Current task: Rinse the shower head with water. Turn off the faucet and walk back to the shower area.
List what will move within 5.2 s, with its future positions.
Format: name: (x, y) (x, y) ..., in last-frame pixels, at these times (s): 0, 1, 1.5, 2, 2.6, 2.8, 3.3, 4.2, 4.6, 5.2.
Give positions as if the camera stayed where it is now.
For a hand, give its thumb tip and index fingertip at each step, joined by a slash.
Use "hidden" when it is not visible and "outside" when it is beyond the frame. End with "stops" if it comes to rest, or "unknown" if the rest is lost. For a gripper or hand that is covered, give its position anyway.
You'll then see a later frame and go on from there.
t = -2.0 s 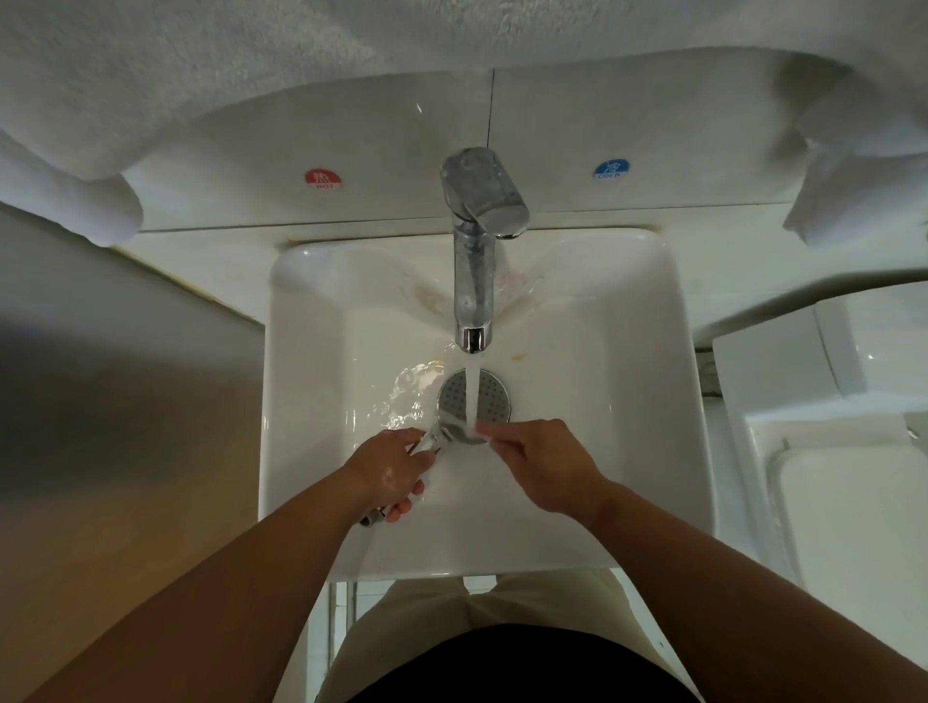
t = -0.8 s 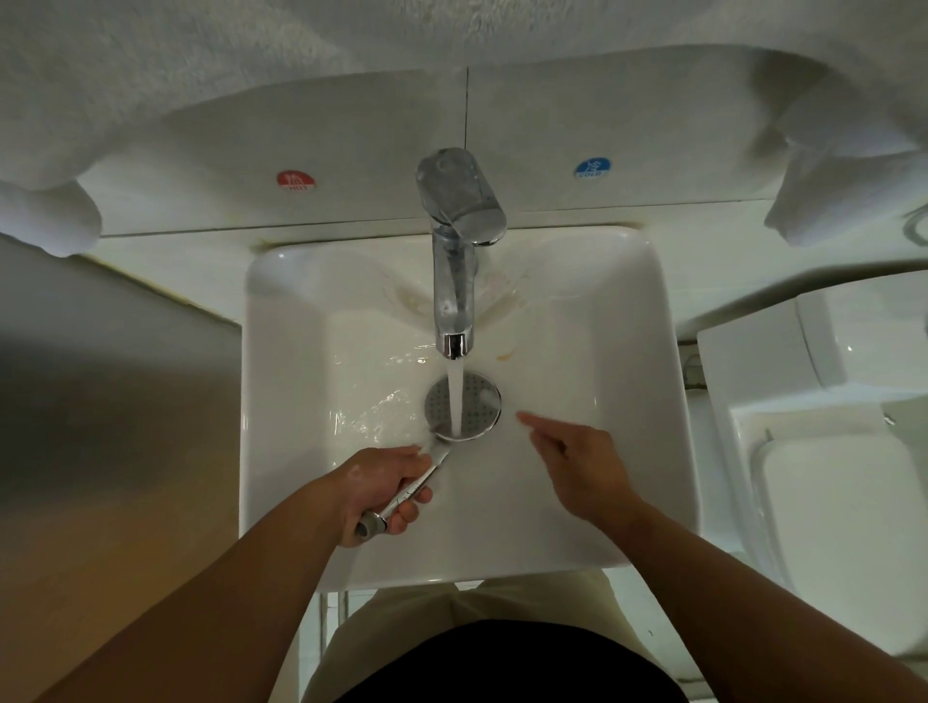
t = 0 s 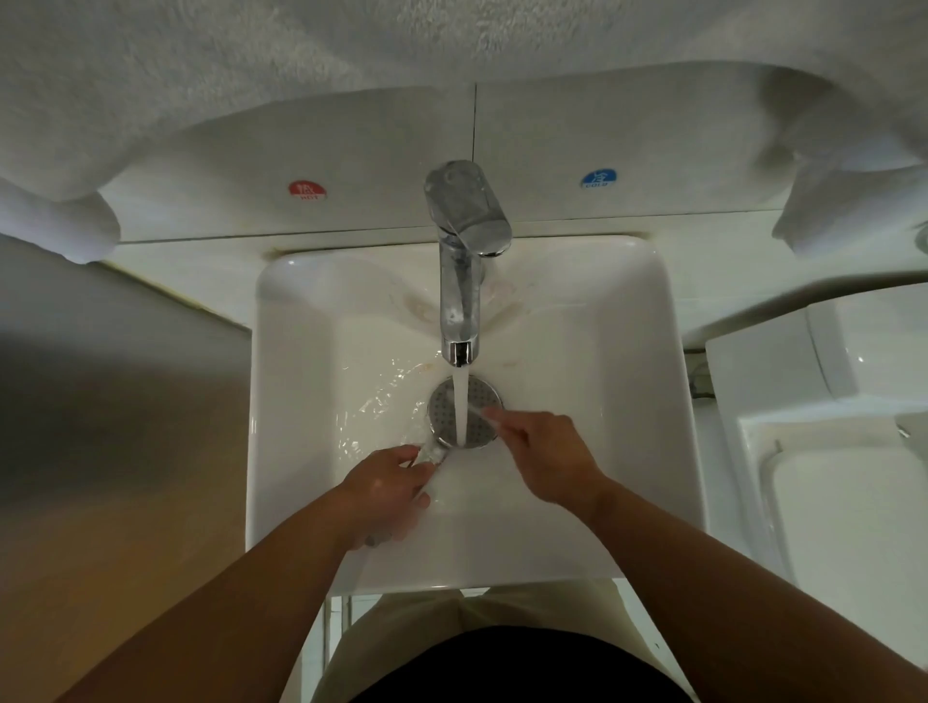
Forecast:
chrome shower head: (445, 445) (447, 443) (434, 421) (438, 457) (435, 446) (438, 444) (453, 436) (517, 434) (545, 469) (510, 451)
small white toothbrush: (486, 415) (511, 446) (471, 439) (589, 406) hidden hidden hidden hidden hidden hidden
rounded chrome faucet lever: (470, 209) (470, 209) (470, 209) (470, 209) (470, 209) (468, 206) (467, 206) (476, 230) stops
left hand: (430, 461)/(431, 451) (429, 460)/(432, 452) (423, 448)/(429, 447) (420, 474)/(429, 467) (419, 469)/(428, 458) (417, 468)/(429, 457) (417, 452)/(435, 432) (453, 468)/(472, 413) (484, 485)/(498, 453) (471, 464)/(484, 435)
right hand: (508, 414)/(494, 399) (534, 462)/(515, 443) (503, 448)/(485, 422) (584, 406)/(580, 393) (462, 328)/(471, 238) (476, 255)/(474, 206) (474, 231)/(472, 201) (583, 484)/(571, 395) (570, 534)/(552, 424) (509, 481)/(518, 450)

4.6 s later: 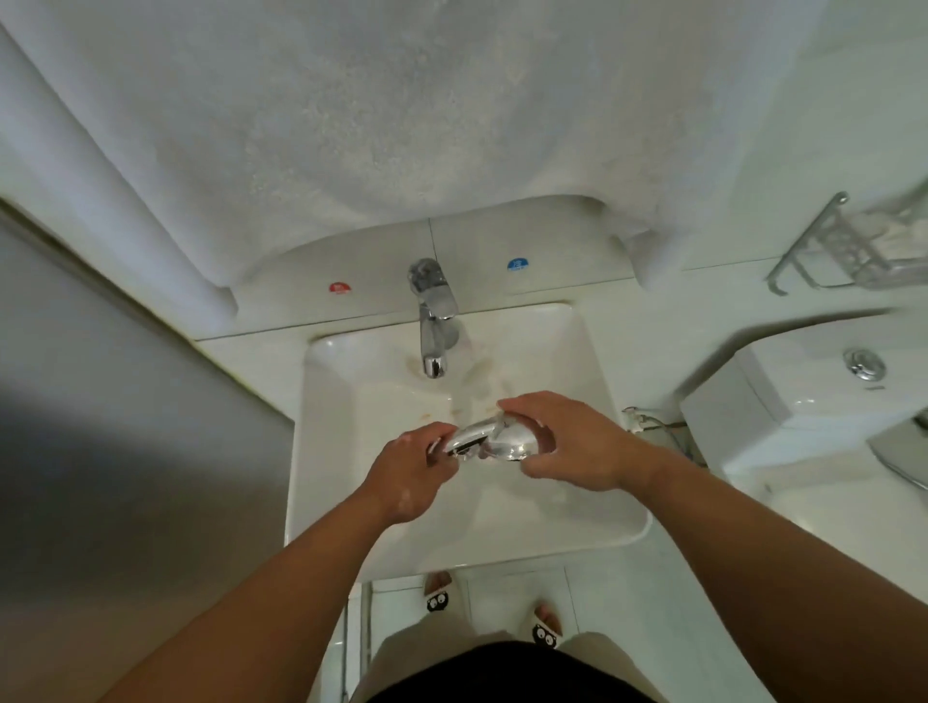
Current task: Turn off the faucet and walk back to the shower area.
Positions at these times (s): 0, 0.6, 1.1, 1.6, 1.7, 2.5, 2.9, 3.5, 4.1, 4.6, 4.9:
chrome shower head: (493, 433) (472, 430) (474, 391) (484, 417) (494, 420) outside outside outside outside outside outside
left hand: (454, 452)/(464, 432) (445, 440)/(455, 425) (433, 408)/(442, 375) (443, 432)/(453, 413) (451, 434)/(459, 417) outside outside outside outside outside outside
right hand: (508, 465)/(494, 403) (468, 441)/(480, 434) (477, 421)/(484, 365) (490, 448)/(494, 394) (496, 451)/(500, 396) outside outside outside outside outside outside

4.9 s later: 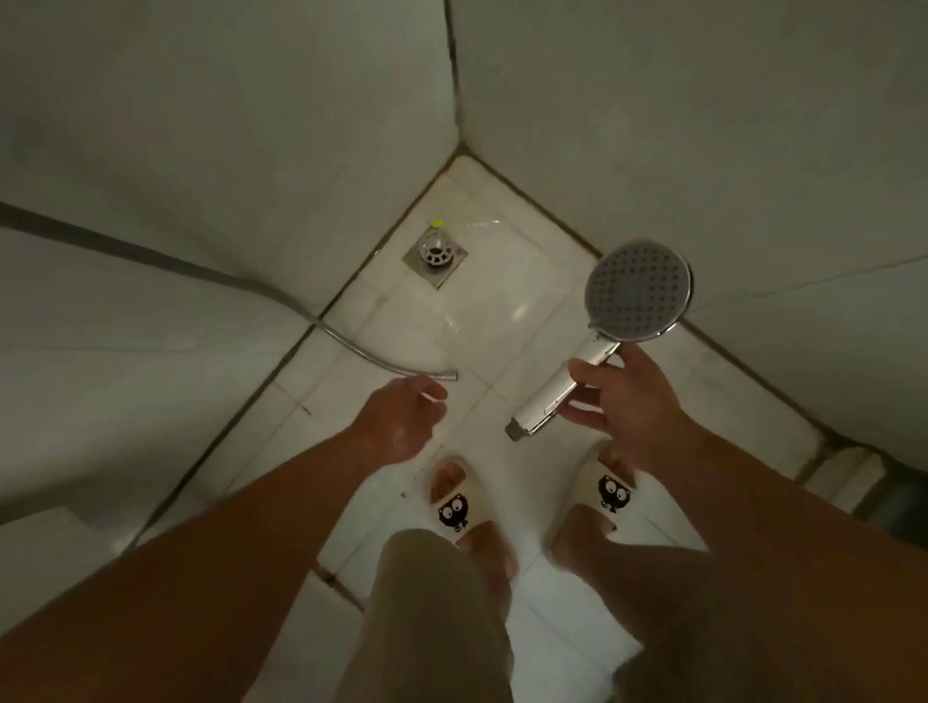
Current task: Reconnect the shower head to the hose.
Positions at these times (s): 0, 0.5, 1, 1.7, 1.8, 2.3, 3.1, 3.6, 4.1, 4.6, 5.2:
chrome shower head: (605, 341) (524, 315) (553, 266) hidden hidden hidden hidden hidden hidden hidden hidden
metal shower hose: (203, 272) (320, 319) (239, 269) hidden hidden hidden hidden hidden hidden hidden hidden
left hand: (437, 405)/(443, 398) (448, 378)/(440, 373) (452, 348)/(450, 361) unknown
right hand: (572, 369)/(581, 345) (511, 335)/(513, 321) (534, 304)/(531, 279) unknown

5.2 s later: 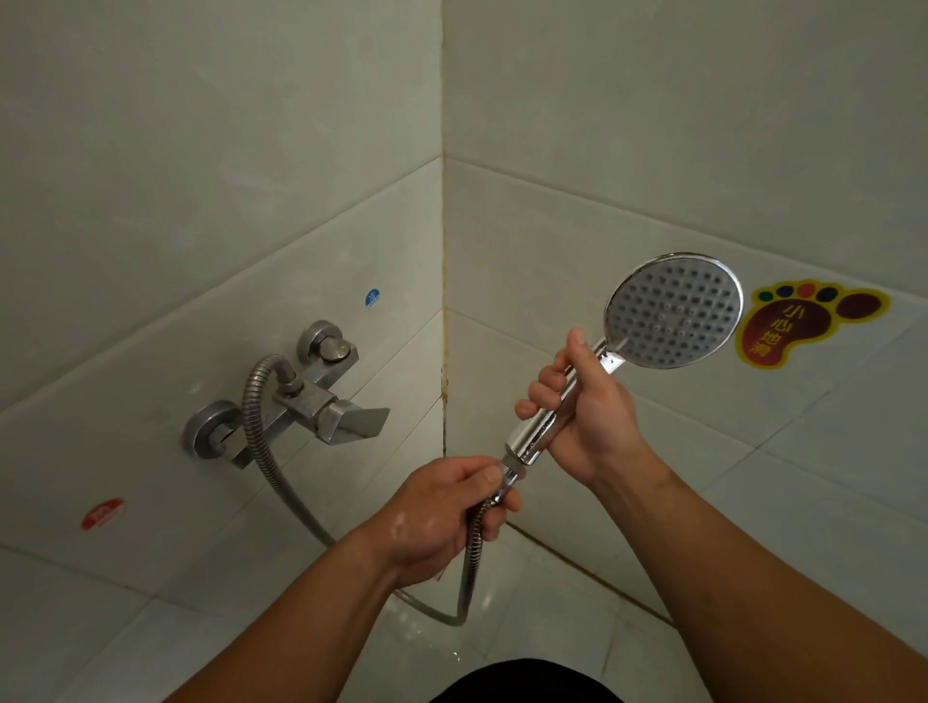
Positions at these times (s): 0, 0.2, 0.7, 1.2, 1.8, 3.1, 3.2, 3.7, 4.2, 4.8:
chrome shower head: (612, 355) (617, 346) (603, 342) (599, 339) (595, 338) (588, 355) (580, 353) (580, 352) (587, 356) (595, 355)
metal shower hose: (326, 539) (325, 530) (320, 548) (337, 531) (322, 541) (315, 557) (325, 559) (323, 548) (309, 547) (311, 572)
left hand: (493, 474)/(521, 480) (494, 463)/(527, 471) (512, 466)/(508, 451) (495, 447)/(515, 471) (502, 462)/(510, 463) (528, 500)/(509, 491) (531, 490)/(515, 489) (510, 474)/(527, 493) (510, 474)/(526, 492) (525, 472)/(520, 490)
right hand: (566, 327)/(558, 366) (574, 321)/(565, 358) (556, 317)/(552, 356) (554, 316)/(548, 353) (550, 317)/(549, 356) (540, 338)/(544, 369) (537, 338)/(540, 366) (539, 336)/(540, 364) (548, 344)/(546, 364) (556, 344)/(558, 363)

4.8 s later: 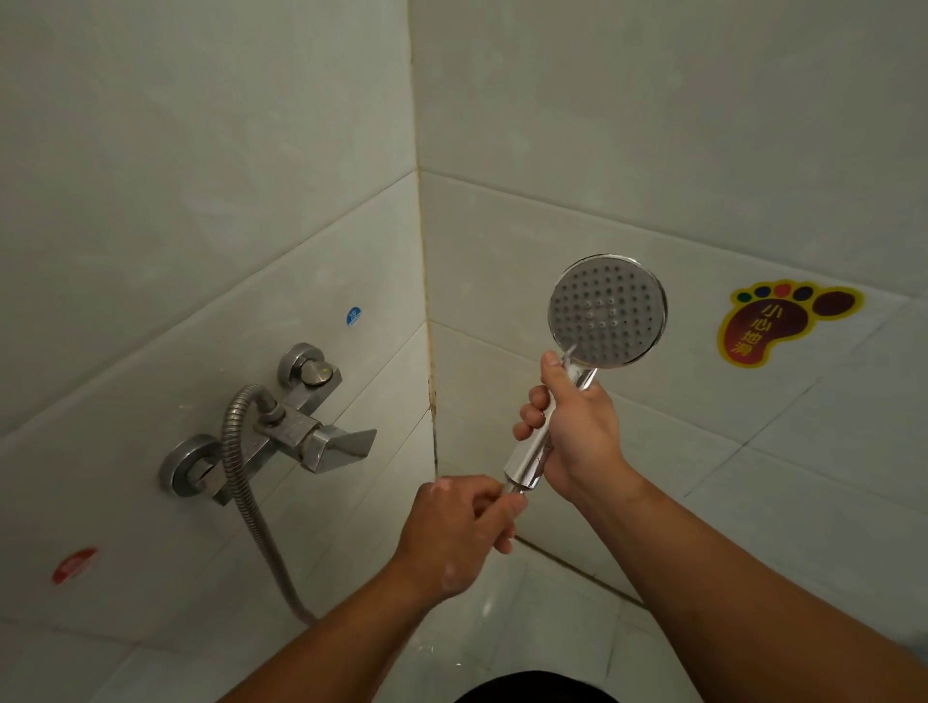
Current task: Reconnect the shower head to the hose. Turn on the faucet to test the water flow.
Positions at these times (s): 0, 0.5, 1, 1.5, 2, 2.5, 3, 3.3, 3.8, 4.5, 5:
chrome shower head: (581, 367) (554, 375) (559, 405) (579, 419) (622, 420) (643, 423) (663, 439) (664, 438) stops
metal shower hose: (302, 612) (323, 593) (280, 620) (402, 620) (398, 620) (390, 630) (418, 604) (416, 613) (403, 630) (425, 598) (410, 622)
left hand: (518, 490)/(514, 508) (514, 504)/(508, 531) (522, 545)/(515, 561) (467, 480)/(458, 488) (366, 442)/(378, 445) (400, 519)/(390, 506) (393, 558)/(397, 557) (398, 553)/(401, 554) stops
right hand: (541, 357)/(544, 376) (522, 368)/(527, 389) (530, 399)/(525, 421) (548, 436)/(562, 452) (588, 432)/(603, 447) (607, 435)/(620, 450) (624, 447)/(638, 464) (626, 445)/(640, 462) (625, 444)/(636, 459) (627, 440)/(637, 455) (624, 439)/(633, 451)

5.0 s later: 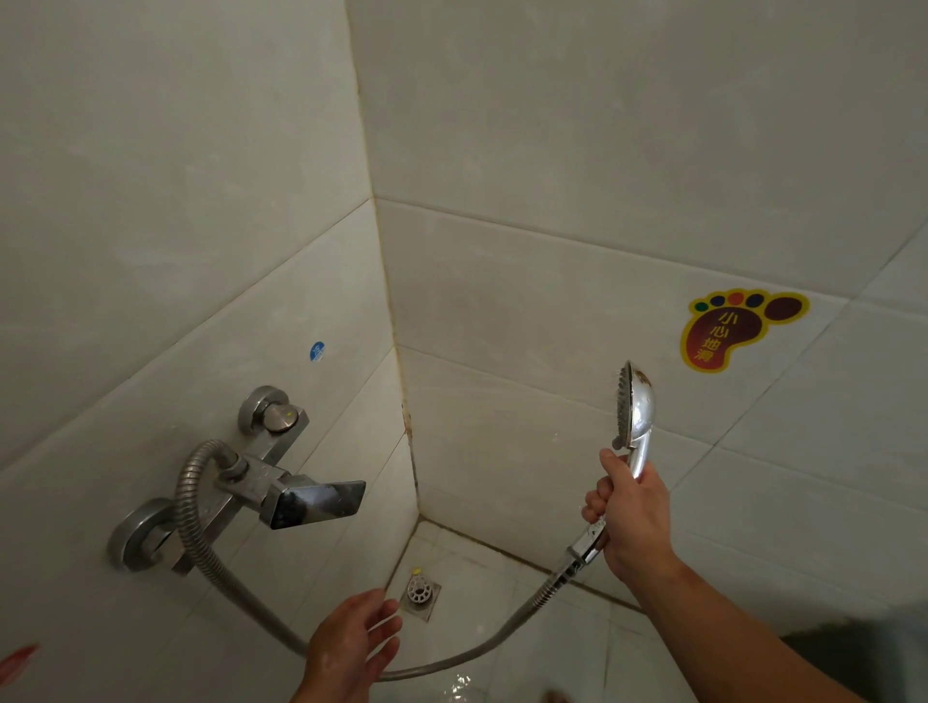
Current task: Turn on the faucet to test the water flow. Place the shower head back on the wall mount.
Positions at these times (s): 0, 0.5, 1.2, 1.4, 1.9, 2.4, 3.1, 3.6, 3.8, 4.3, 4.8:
chrome shower head: (637, 445) (636, 442) (618, 439) (614, 435) (593, 427) (493, 318) outside hidden hidden hidden hidden
metal shower hose: (399, 674) (390, 663) (378, 667) (383, 670) (391, 650) (439, 633) (340, 348) outside hidden hidden hidden
left hand: (383, 595)/(388, 599) (378, 572)/(376, 566) (357, 501)/(356, 499) (352, 500)/(349, 499) (339, 486)/(333, 493) (500, 429)/(507, 441) (253, 93)/(252, 95) unknown
right hand: (600, 455)/(611, 467) (600, 453)/(610, 465) (583, 451)/(595, 464) (580, 450)/(591, 461) (566, 441)/(582, 454) (468, 341)/(459, 344) outside unknown

